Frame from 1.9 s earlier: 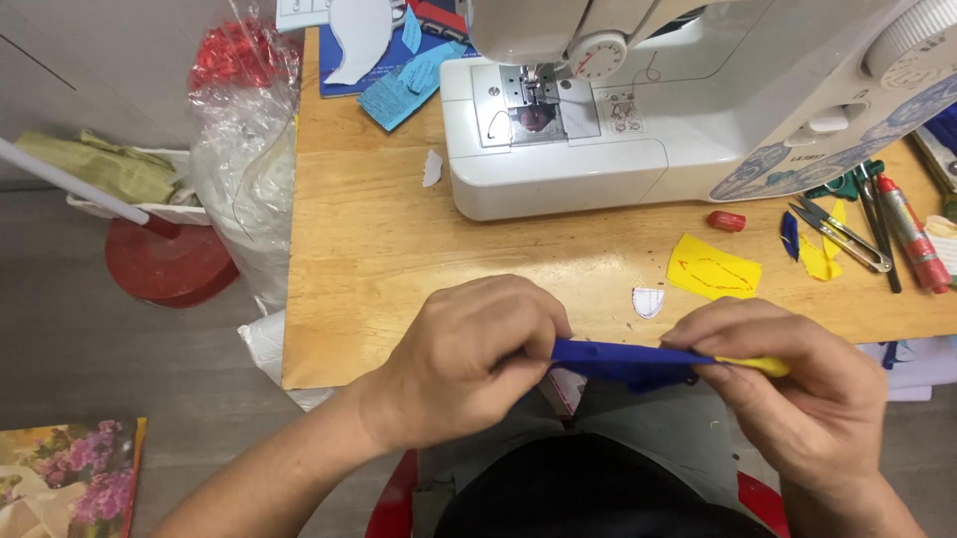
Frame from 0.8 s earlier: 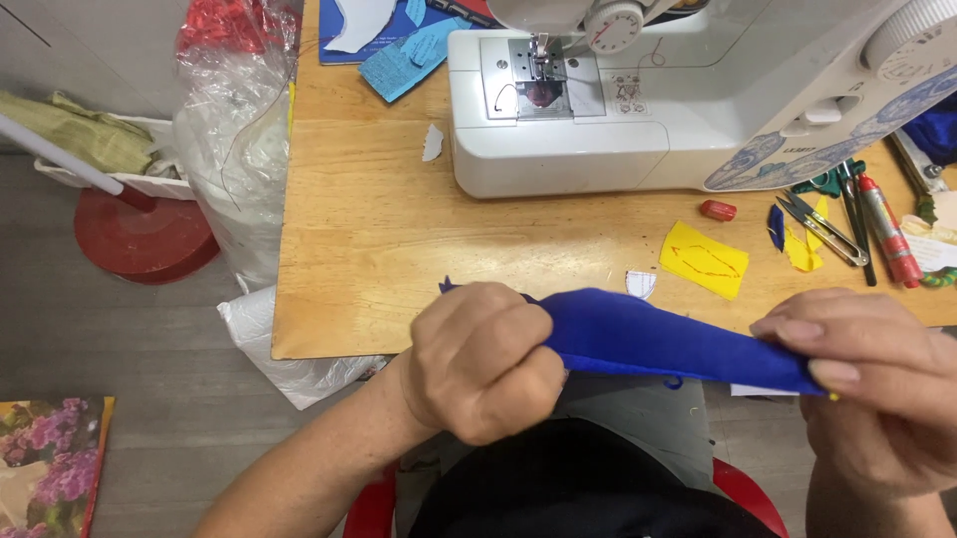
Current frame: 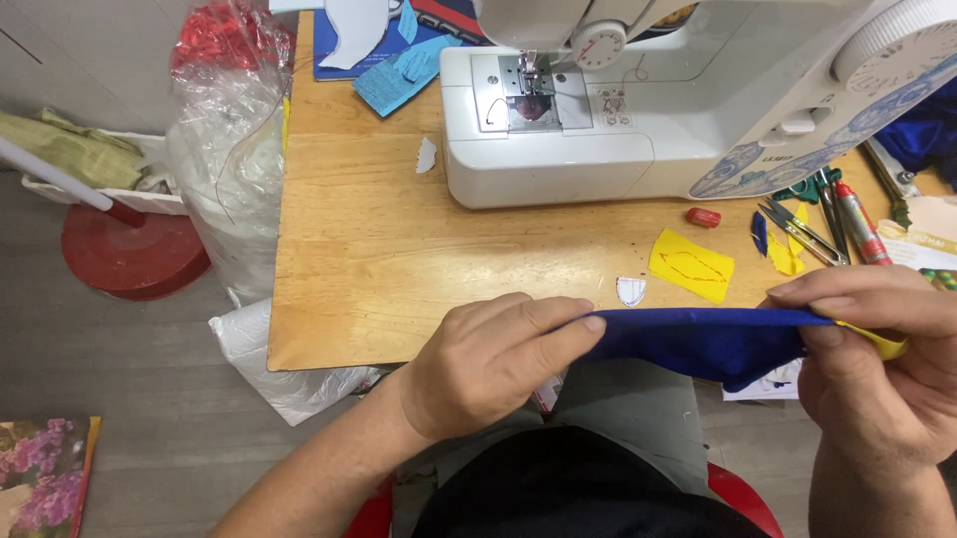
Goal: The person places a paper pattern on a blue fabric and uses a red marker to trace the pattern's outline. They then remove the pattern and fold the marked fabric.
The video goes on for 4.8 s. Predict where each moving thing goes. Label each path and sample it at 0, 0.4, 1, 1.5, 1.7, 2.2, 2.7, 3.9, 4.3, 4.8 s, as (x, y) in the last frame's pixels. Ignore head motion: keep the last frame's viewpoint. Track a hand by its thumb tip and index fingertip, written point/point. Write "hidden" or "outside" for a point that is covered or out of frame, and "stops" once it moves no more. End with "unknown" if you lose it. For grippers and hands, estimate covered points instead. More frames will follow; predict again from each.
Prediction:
blue fabric piece with yellow tab: (703, 339) (683, 341) (476, 396) (460, 327) (467, 318) (485, 321) (500, 311) (496, 299) (503, 295) (509, 299)
left hand: (572, 338)/(592, 326) (583, 342)/(571, 336) (444, 313)/(458, 224) (560, 270)/(558, 250) (565, 254)/(565, 251) (571, 253)/(565, 255) (577, 246)/(566, 249) (568, 236)/(548, 237) (557, 227)/(555, 240) (566, 219)/(552, 235)
right hand: (818, 323)/(837, 309) (795, 326)/(803, 304) (653, 329)/(669, 308) (551, 275)/(567, 228) (567, 280)/(588, 221) (639, 265)/(640, 241) (587, 315)/(588, 264) (584, 311)/(576, 274) stops

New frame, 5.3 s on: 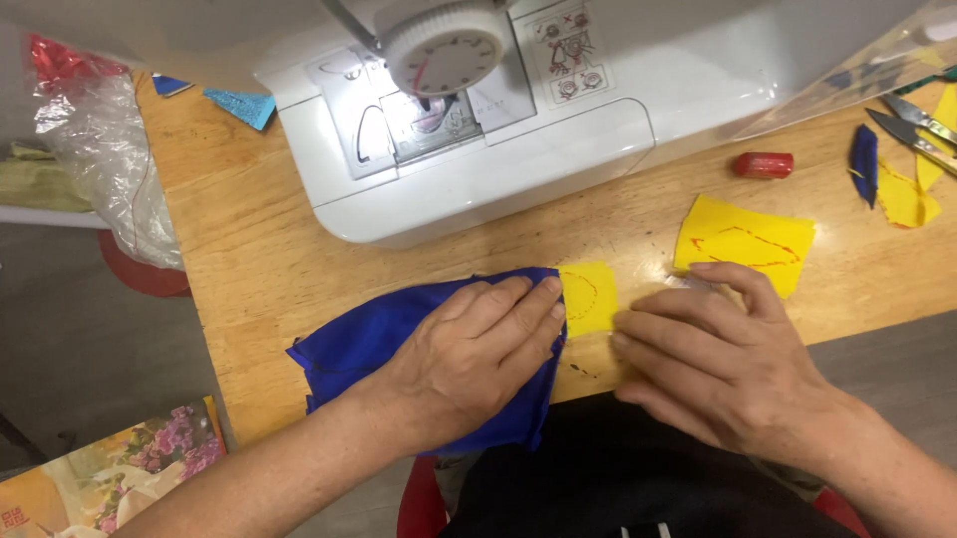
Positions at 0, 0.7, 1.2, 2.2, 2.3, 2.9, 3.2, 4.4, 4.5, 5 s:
blue fabric piece with yellow tab: (404, 336) (406, 338) (430, 331) (406, 346) (410, 344) (410, 345) (405, 338) (399, 336) (399, 336) (390, 344)
small white paper pattern: hidden (689, 291) (689, 291) (689, 291) (689, 291) (690, 294) (689, 296) (586, 291) stops
left hand: (539, 329)/(558, 315) (525, 361)/(570, 320) (559, 364)/(589, 305) (542, 354)/(562, 307) (522, 350)/(564, 307) (532, 353)/(566, 305) (527, 350)/(567, 309) (522, 336)/(550, 320) (521, 337)/(547, 321) (536, 329)/(530, 328)
right hand: (609, 384)/(614, 345) (666, 377)/(680, 348) outside (682, 345)/(688, 312) (729, 329)/(745, 311) (682, 321)/(706, 293) (682, 320)/(700, 285) (580, 287)/(575, 279) stops

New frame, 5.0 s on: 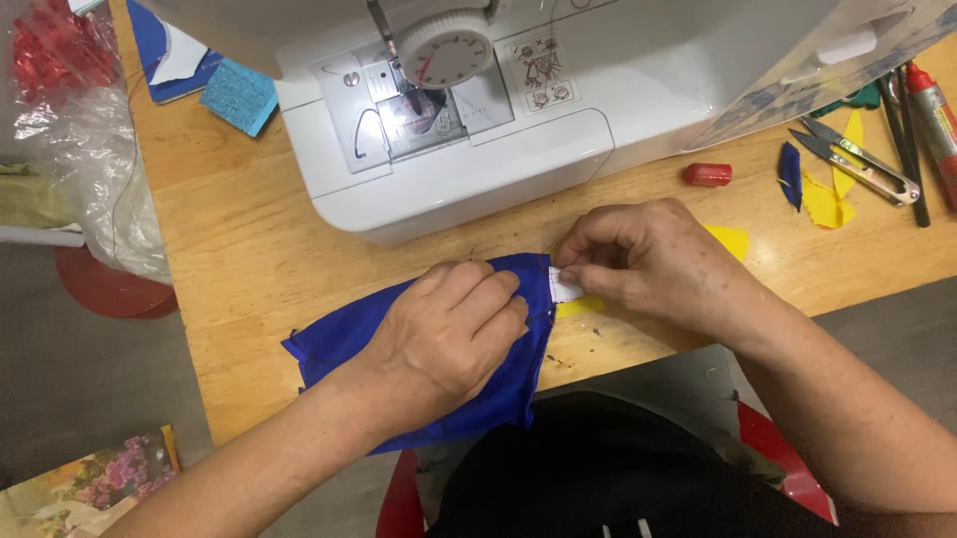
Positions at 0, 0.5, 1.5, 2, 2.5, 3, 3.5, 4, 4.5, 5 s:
blue fabric piece with yellow tab: (386, 326) (393, 323) (399, 325) (401, 326) (404, 319) (413, 312) (415, 316) (459, 375) (477, 319) (419, 366)
left hand: (522, 310)/(515, 311) (520, 309)/(540, 302) (522, 308)/(540, 302) (529, 314)/(559, 301) (532, 309)/(557, 301) (535, 314)/(564, 303) (539, 315)/(566, 301) (536, 316)/(556, 293) (488, 348)/(493, 314) (555, 354)/(568, 315)
right hand: (564, 277)/(557, 271) (570, 277)/(567, 278) (584, 282)/(572, 281) (586, 283)/(574, 282) (620, 303)/(621, 283) (614, 331)/(605, 304) (599, 343)/(597, 312) (590, 346)/(590, 308) (589, 345)/(586, 300) (585, 348)/(580, 313)

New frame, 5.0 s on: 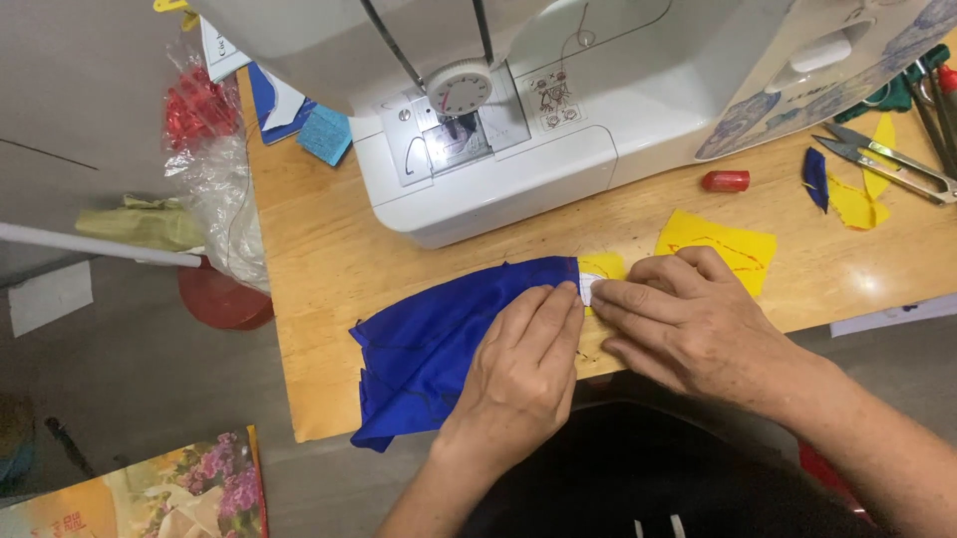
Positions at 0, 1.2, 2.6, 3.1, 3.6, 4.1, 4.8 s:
red marker: (950, 82) (950, 82) (667, 316) (665, 242) (643, 234) (637, 239) (648, 242)
left hand: (566, 336)/(577, 302) (590, 335)/(600, 300) (575, 353)/(589, 317) (560, 331)/(578, 302) (560, 323)/(574, 304) stops
right hand: (599, 336)/(594, 305) outside (729, 360)/(675, 295) (674, 256)/(652, 232) (618, 265)/(637, 238) (612, 269)/(631, 245) (616, 270)/(640, 250)

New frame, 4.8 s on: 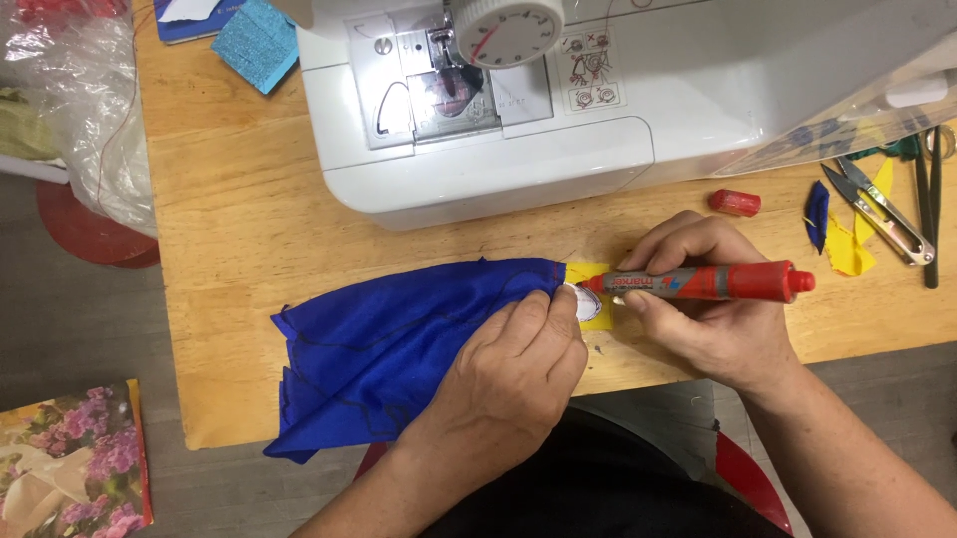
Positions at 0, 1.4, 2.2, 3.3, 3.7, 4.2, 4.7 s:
red marker: (700, 282) (696, 293) (729, 297) (730, 276) (754, 306) (711, 323) (722, 330)
left hand: (562, 348)/(574, 332) (567, 346)/(592, 305) (567, 338)/(591, 306) stops
right hand: (627, 294)/(660, 276) (626, 305)/(658, 282) (653, 306)/(687, 291) (656, 283)/(684, 265) (677, 310)/(713, 289) (638, 322)/(673, 307) (639, 325)/(681, 316)

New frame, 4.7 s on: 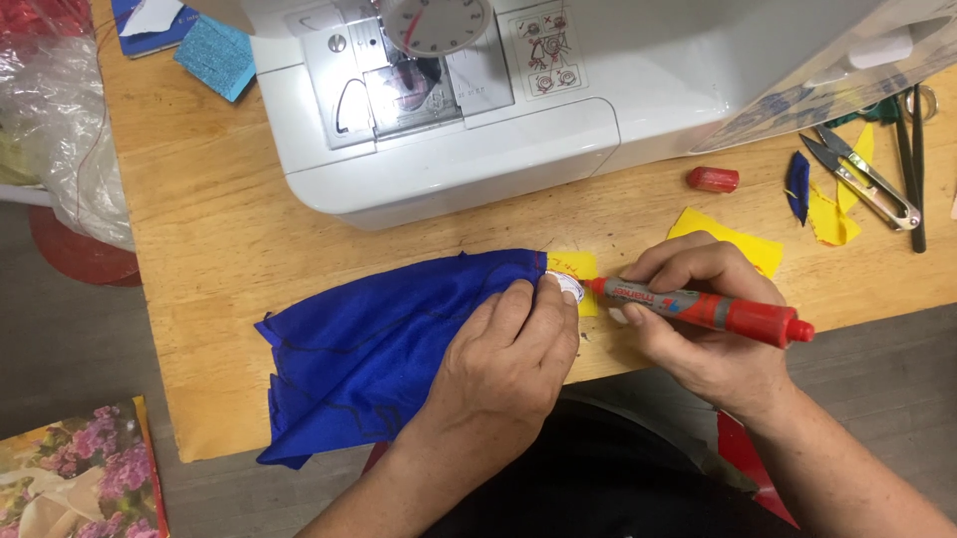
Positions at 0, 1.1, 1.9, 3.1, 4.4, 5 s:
red marker: (700, 309) (702, 307) (700, 316) (713, 312) (688, 350) (705, 343)
right hand: (619, 310)/(659, 298) (626, 307)/(663, 292) (626, 312)/(660, 300) (631, 314)/(669, 301) (622, 352)/(653, 335) (633, 339)/(671, 328)

